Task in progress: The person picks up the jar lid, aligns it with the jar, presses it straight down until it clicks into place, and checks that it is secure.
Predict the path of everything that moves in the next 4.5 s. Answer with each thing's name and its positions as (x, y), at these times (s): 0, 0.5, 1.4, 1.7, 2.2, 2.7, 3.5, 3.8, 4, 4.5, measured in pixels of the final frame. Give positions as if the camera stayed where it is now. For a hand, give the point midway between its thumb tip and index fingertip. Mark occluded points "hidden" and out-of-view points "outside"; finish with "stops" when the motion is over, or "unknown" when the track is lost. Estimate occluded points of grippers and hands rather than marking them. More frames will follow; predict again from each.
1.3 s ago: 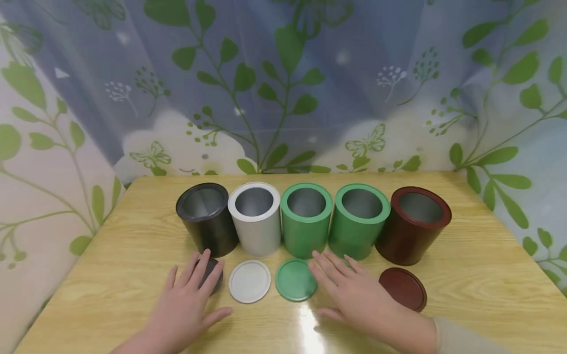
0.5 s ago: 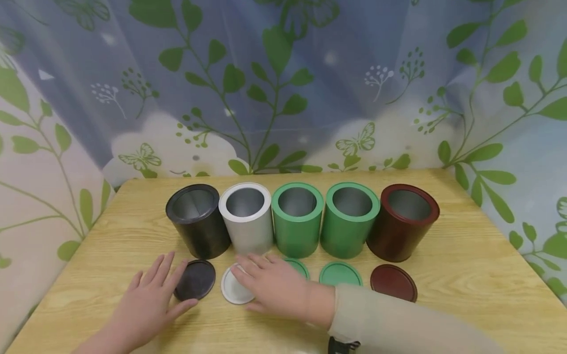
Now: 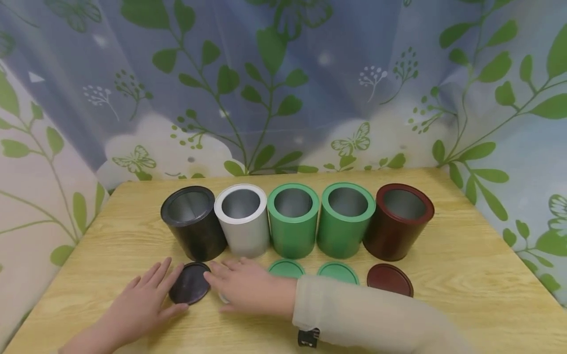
black round lid: (190, 283) (189, 284) (192, 284) (191, 279) (194, 277) (195, 276) (193, 267) (192, 260) (190, 255) (188, 239)
left hand: (193, 280) (195, 283) (194, 288) (194, 285) (198, 285) (199, 284) (196, 275) (193, 269) (191, 265) (189, 250)
right hand: (216, 286) (208, 289) (208, 280) (210, 276) (213, 275) (216, 273) (214, 264) (213, 258) (212, 254) (207, 240)

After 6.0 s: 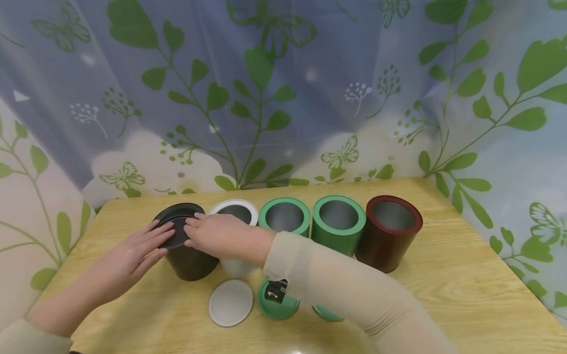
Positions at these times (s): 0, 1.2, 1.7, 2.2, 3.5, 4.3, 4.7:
left hand: (180, 239) (182, 231) (183, 228) (184, 225) stops

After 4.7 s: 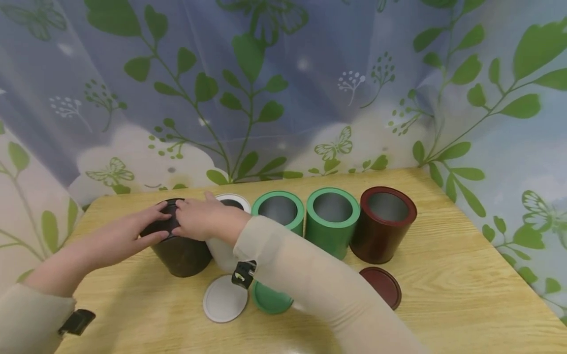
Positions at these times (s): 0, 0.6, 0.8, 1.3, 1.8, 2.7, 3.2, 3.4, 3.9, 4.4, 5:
left hand: (178, 221) (169, 220) (169, 220) (165, 225) (164, 223) (161, 230) (176, 240) (184, 255) (208, 280) (221, 295) (227, 300)

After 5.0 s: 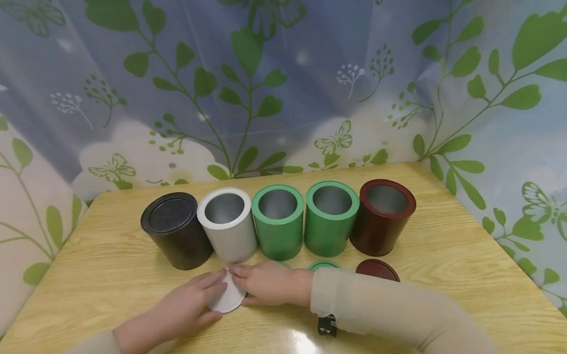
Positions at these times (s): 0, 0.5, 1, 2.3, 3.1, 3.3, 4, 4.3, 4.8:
white round lid: (226, 290) (226, 285) (223, 279) (223, 256) (223, 234) (224, 225) (224, 217) (224, 212) (225, 208)
left hand: (228, 293) (228, 291) (226, 285) (225, 265) (225, 243) (222, 236) (225, 226) (227, 220) (227, 213)
right hand: (238, 283) (238, 282) (236, 278) (239, 257) (238, 236) (237, 228) (235, 219) (236, 214) (235, 209)

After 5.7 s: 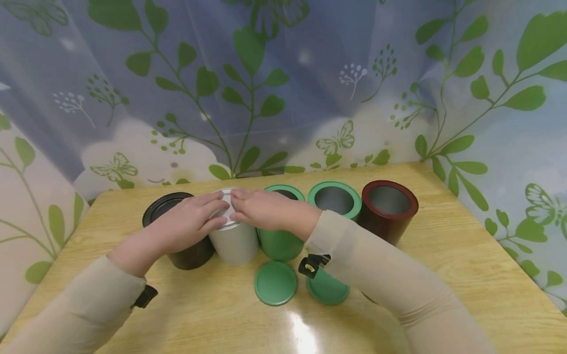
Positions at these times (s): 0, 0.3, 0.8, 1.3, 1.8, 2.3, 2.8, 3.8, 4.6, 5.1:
left hand: (231, 211) (230, 214) (232, 214) (235, 209) (230, 209) (225, 212) (221, 219) (223, 216) (232, 210) (218, 214)

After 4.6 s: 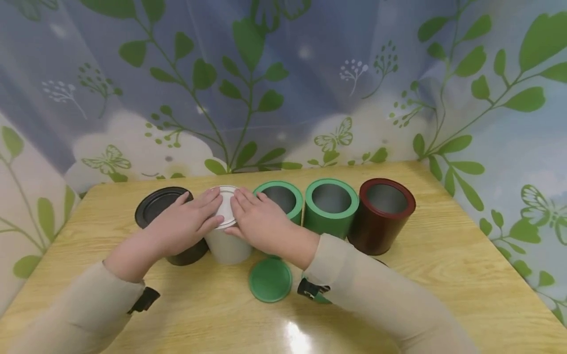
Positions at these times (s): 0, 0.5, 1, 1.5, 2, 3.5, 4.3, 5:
left hand: (228, 207) (214, 211) (209, 216) (208, 219) (208, 222) (227, 252) (264, 280) (269, 283)
right hand: (233, 213) (232, 213) (232, 213) (231, 213) (227, 216) (259, 252) (279, 280) (278, 280)

